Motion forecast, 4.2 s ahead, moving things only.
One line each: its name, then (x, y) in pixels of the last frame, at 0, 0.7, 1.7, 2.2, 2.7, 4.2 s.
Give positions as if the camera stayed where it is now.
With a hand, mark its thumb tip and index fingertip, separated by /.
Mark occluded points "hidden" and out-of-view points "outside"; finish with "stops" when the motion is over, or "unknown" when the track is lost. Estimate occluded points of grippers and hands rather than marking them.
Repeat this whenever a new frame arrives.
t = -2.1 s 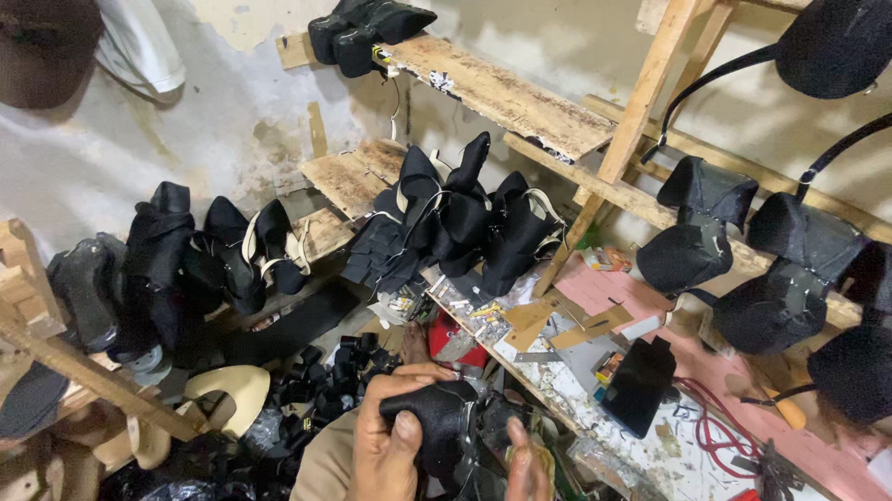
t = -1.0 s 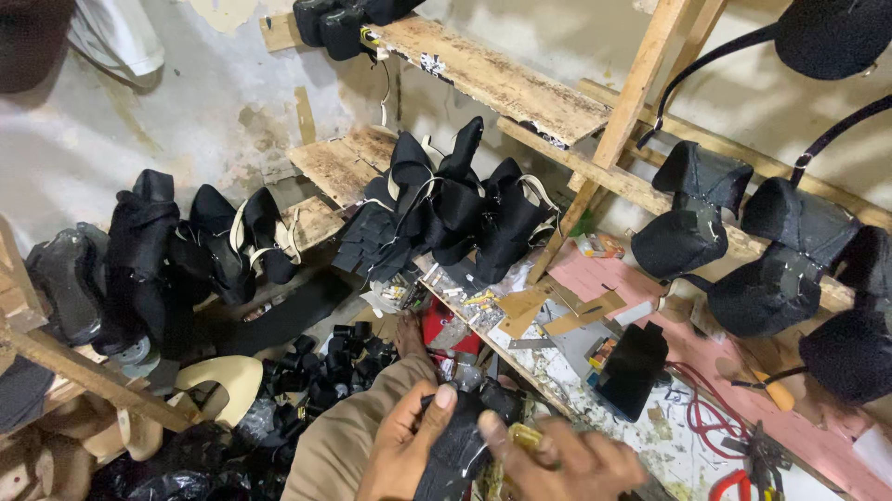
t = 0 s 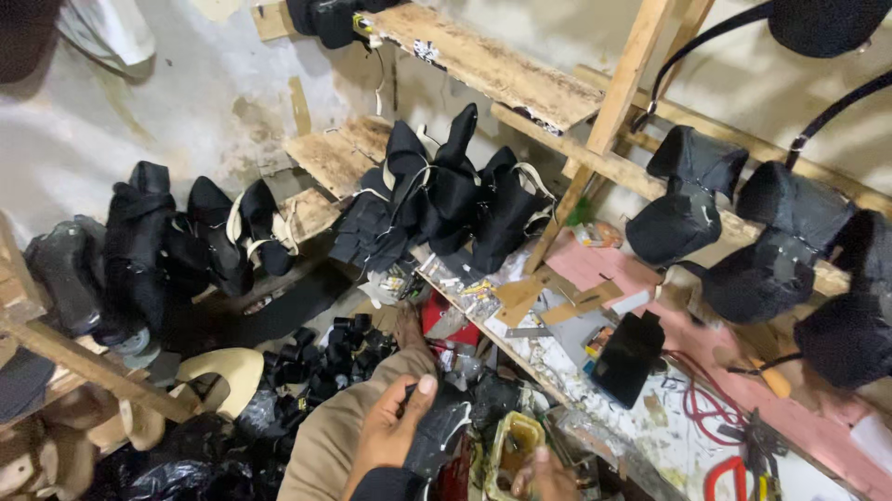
black pointed shoe with ankle strap: (425, 448) (446, 447) (418, 450) (417, 456) (432, 450) (410, 423)
left hand: (430, 381)/(435, 399) (454, 369)/(457, 389) (443, 376)/(460, 385) (444, 383)/(461, 375) (453, 368)/(466, 383) (376, 418)/(403, 409)
right hand: (511, 451)/(511, 437) (494, 455)/(472, 436) (481, 471)/(479, 451) (467, 447)/(488, 448) (487, 470)/(460, 446) (505, 467)/(531, 449)

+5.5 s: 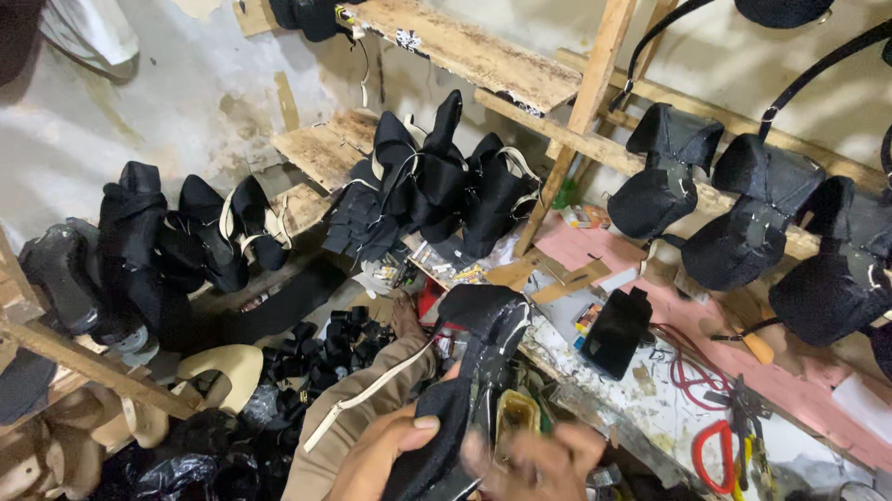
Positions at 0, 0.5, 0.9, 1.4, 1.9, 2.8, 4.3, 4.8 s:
black pointed shoe with ankle strap: (467, 390) (463, 384) (468, 384) (469, 399) (455, 399) (414, 407) (445, 399) (445, 379)
left hand: (416, 426)/(437, 404) (428, 412)/(459, 372) (431, 426)/(465, 377) (436, 434)/(456, 402) (427, 406)/(445, 397) (387, 375)/(420, 386) (430, 371)/(453, 387) (417, 344)/(439, 341)
right hand: (477, 452)/(474, 437) (483, 460)/(468, 459) (491, 428)/(489, 401) (481, 429)/(506, 428) unknown

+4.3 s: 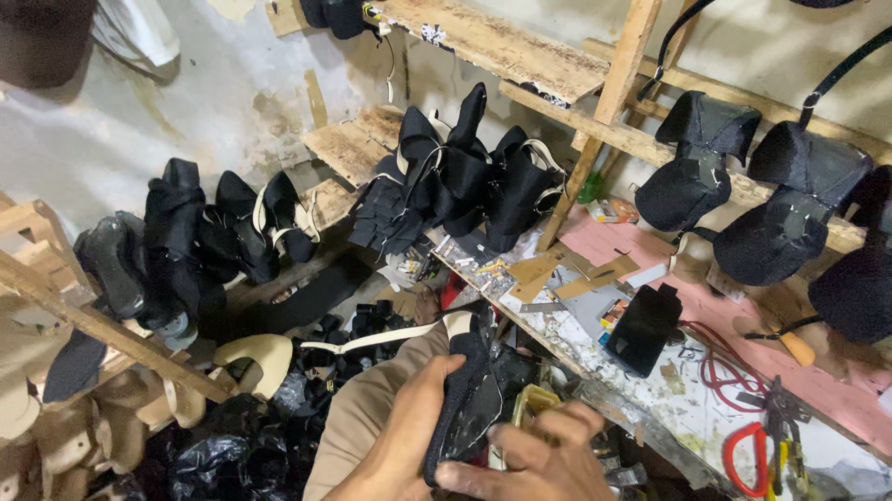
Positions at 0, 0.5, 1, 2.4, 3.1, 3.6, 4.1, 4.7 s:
black pointed shoe with ankle strap: (466, 390) (466, 369) (489, 395) (479, 454) (480, 453) (460, 444) (443, 461) (422, 451)
left hand: (451, 361)/(474, 378) (439, 335)/(461, 333) (509, 446)/(473, 344) outside/(486, 419) (482, 482)/(499, 397) (452, 415)/(487, 388) (439, 394)/(470, 423) (413, 392)/(450, 427)
right hand: (483, 470)/(453, 455) (472, 415)/(503, 368) (504, 391)/(584, 315) (502, 468)/(495, 439) (546, 449)/(514, 415) (507, 469)/(470, 449) (493, 486)/(453, 459) (513, 463)/(529, 437)

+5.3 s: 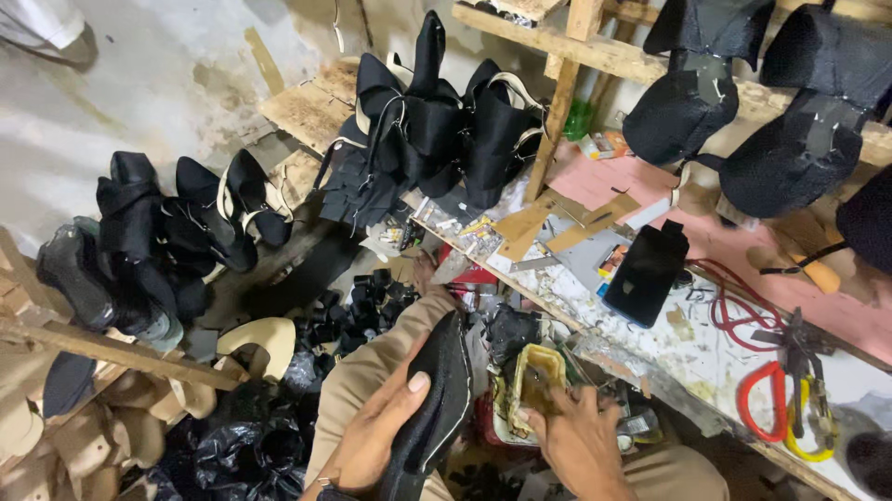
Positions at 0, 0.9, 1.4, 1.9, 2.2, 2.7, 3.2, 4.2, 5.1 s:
black pointed shoe with ankle strap: (429, 411) (447, 424) (427, 391) (447, 403) (456, 428) (427, 418) (422, 409) (355, 223) (235, 7)
left hand: (420, 375)/(438, 343) (451, 365)/(444, 336) (428, 353)/(395, 303) (432, 381)/(441, 333) (437, 395)/(462, 366) (417, 370)/(457, 375) (402, 348)/(442, 351) (332, 228)/(318, 190) (177, 67)/(217, 46)
right hand: (526, 413)/(543, 419) (496, 462)/(467, 451) (471, 456)/(454, 463) (472, 462)/(465, 440) (522, 409)/(484, 381) (472, 425)/(459, 398) (467, 424)/(439, 396) (387, 329)/(465, 252) (333, 92)/(363, 55)

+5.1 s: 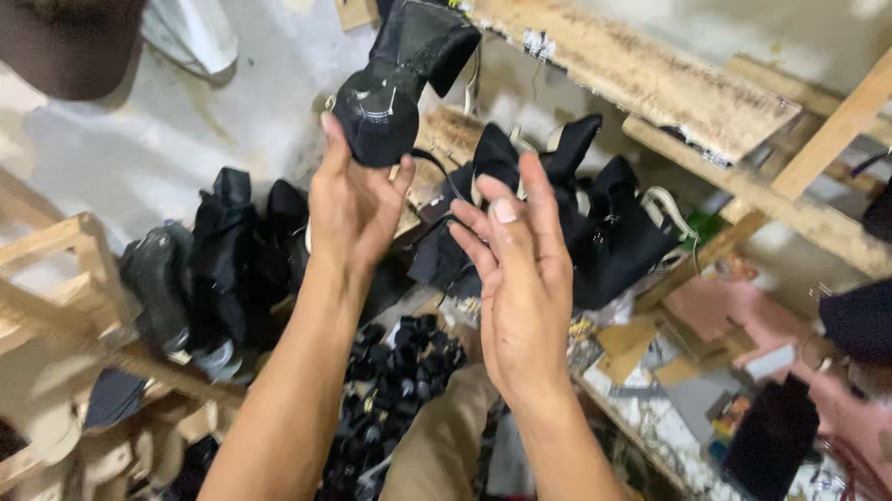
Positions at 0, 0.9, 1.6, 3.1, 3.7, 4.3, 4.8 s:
black pointed shoe with ankle strap: (401, 77) outside (484, 30) stops
black pointed shoe with ankle strap: (338, 232) (338, 232) (342, 231) (434, 450) (506, 461) (544, 458) (566, 482)
left hand: (324, 120)/(365, 104) (421, 42)/(427, 39) (375, 276)/(364, 244) (407, 486)/(440, 466) (460, 486)/(495, 489) outside/(525, 487) outside

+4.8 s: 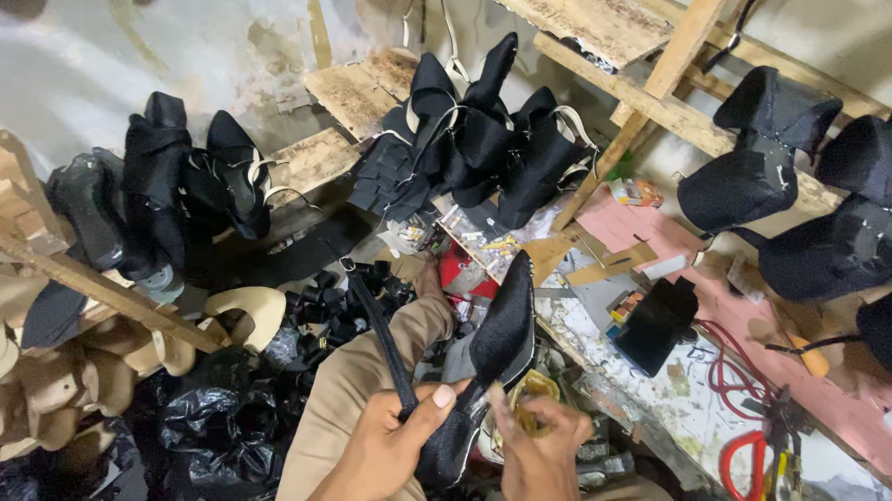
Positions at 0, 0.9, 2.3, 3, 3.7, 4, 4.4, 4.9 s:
black pointed shoe with ankle strap: (485, 365) (458, 429) (438, 407) (433, 417) (420, 434) (428, 426) (455, 419) (460, 408)
left hand: (448, 397)/(464, 395) (443, 381)/(462, 387) (438, 353)/(454, 360) (447, 352)/(455, 378) (431, 365)/(440, 386) (441, 358)/(445, 385) (466, 351)/(468, 379) (466, 340)/(466, 352)
right hand: (497, 434)/(483, 415) (475, 471)/(500, 437) (502, 417)/(470, 384) (505, 414)/(462, 394) (496, 438)/(528, 423) (514, 445)/(517, 426) (496, 439)/(471, 406) (494, 434)/(484, 415)

